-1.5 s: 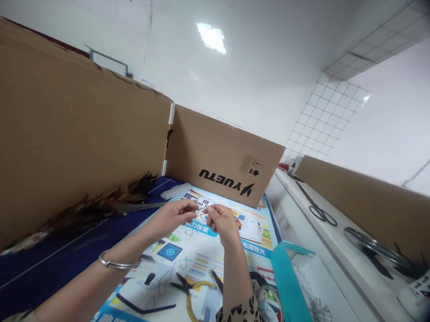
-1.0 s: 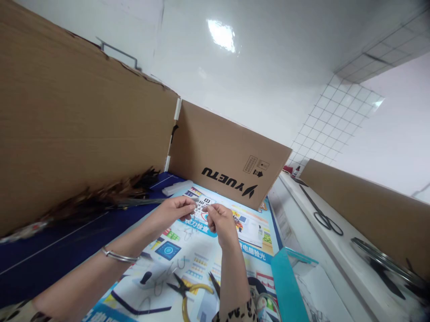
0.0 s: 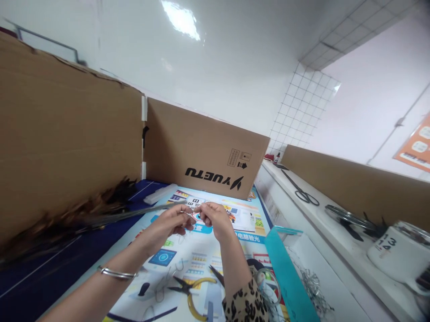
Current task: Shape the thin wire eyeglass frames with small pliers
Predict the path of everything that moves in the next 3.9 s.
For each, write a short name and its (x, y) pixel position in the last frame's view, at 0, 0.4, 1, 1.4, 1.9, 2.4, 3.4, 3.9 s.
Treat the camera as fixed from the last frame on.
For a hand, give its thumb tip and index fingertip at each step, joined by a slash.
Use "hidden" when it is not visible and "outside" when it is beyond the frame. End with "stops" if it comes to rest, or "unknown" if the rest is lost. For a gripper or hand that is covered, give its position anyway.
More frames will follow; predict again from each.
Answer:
left hand: (193, 215)/(193, 213) (192, 214)/(191, 216) (183, 205)/(183, 206) (181, 204)/(182, 207) (184, 208)/(183, 210) (186, 211)/(188, 213) (195, 214)/(195, 212) (202, 223)/(196, 231)
right hand: (203, 204)/(196, 211) (199, 209)/(198, 213) (200, 210)/(197, 216) (195, 217)/(193, 224) (199, 208)/(198, 212) (200, 212)/(200, 215) (205, 209)/(203, 214) (206, 207)/(203, 210)

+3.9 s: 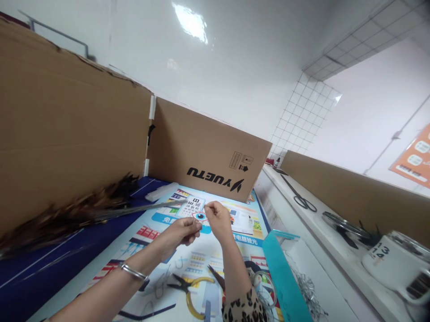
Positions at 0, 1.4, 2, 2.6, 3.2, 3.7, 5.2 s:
thin silver wire frame piece: (202, 216) (199, 209) (198, 210) (195, 212) (197, 216) (196, 213) (191, 212)
left hand: (205, 223)/(198, 230) (189, 221)/(196, 210) (186, 221)/(194, 210) (181, 219)/(187, 218) (191, 224)/(189, 223) (190, 216)/(186, 217) (189, 212)/(183, 213)

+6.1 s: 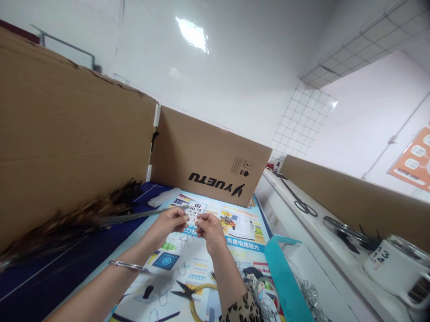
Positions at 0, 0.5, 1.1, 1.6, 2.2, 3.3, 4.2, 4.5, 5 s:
thin silver wire frame piece: (192, 219) (196, 220) (195, 220) (195, 220) (200, 220) (201, 219) (192, 248) (183, 262) (182, 262)
left hand: (191, 217)/(185, 219) (192, 218)/(187, 219) (193, 217)/(188, 218) (193, 217)/(188, 218) (197, 221)/(191, 222) (196, 221)/(192, 222) (188, 250)/(184, 251) (181, 262)/(176, 264) (179, 263)/(174, 267)
right hand: (199, 220)/(199, 217) (205, 219)/(207, 208) (201, 220)/(205, 214) (201, 220)/(203, 221) (209, 218)/(209, 215) (210, 217)/(207, 212) (201, 247)/(200, 245) (192, 260)/(191, 255) (192, 261)/(190, 259)

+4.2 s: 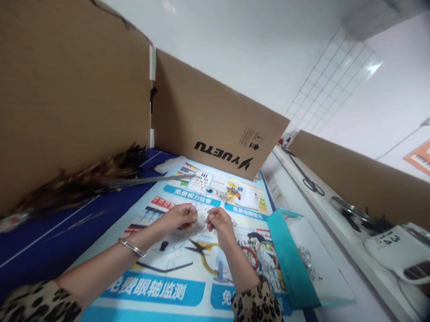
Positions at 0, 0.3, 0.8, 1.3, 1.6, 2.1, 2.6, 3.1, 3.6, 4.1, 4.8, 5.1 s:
thin silver wire frame piece: (202, 216) (194, 227) (193, 227) (193, 228) (195, 230) (192, 233) (190, 233) (189, 233) (190, 232) (188, 232) (189, 236) (187, 236)
left hand: (198, 217)/(195, 217) (192, 227)/(187, 228) (191, 228)/(186, 230) (190, 232)/(193, 222) (189, 234)/(197, 221) (183, 232)/(188, 230) (184, 228)/(189, 225) (188, 228)/(190, 231) (188, 226)/(183, 235) (187, 222)/(181, 232) (189, 233)/(183, 242) (188, 233)/(184, 240)
right hand: (211, 215)/(209, 214) (203, 226)/(201, 222) (203, 227)/(201, 225) (203, 226)/(202, 227) (202, 227)/(201, 228) (198, 229)/(197, 230) (197, 233)/(197, 234) (195, 231)/(195, 234) (198, 231)/(196, 236) (192, 235)/(192, 236) stops

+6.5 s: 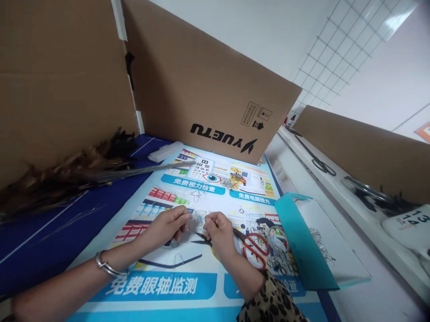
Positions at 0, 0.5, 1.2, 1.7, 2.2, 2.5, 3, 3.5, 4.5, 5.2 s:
left hand: (193, 214)/(187, 225) (192, 216)/(194, 209) (190, 210)/(186, 218) (192, 217)/(194, 211) (191, 217)/(194, 221) (191, 216)/(191, 224) (189, 212)/(188, 218) (192, 214)/(192, 217) (189, 213)/(194, 213) (186, 232)/(196, 212)
right hand: (207, 219)/(207, 220) (203, 221)/(202, 224) (204, 222)/(202, 222) (208, 219)/(203, 227) (206, 221)/(202, 228) (205, 222)/(205, 220) (201, 224)/(202, 219) (207, 219)/(201, 228) (208, 218)/(202, 226) (210, 218)/(204, 225)

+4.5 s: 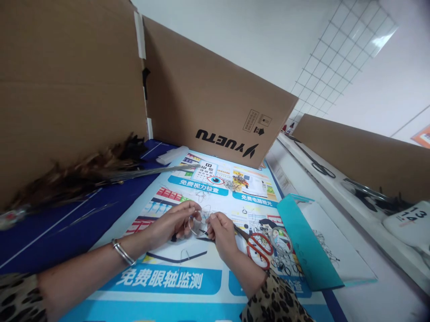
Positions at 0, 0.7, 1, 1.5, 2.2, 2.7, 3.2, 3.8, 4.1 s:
left hand: (196, 208)/(200, 209) (194, 226)/(202, 208) (192, 224)/(202, 203) (192, 230)/(203, 205) (195, 224)/(201, 205) (194, 216)/(199, 210) (189, 207)/(189, 211) (191, 210)/(189, 215) (191, 208)/(189, 215)
right hand: (213, 215)/(208, 223) (215, 214)/(210, 222) (215, 213)/(210, 221) (214, 214)/(209, 222) (215, 215)/(210, 222) (212, 215)/(207, 220) (213, 215)/(210, 218) (206, 220)/(206, 225) (207, 220)/(206, 225)

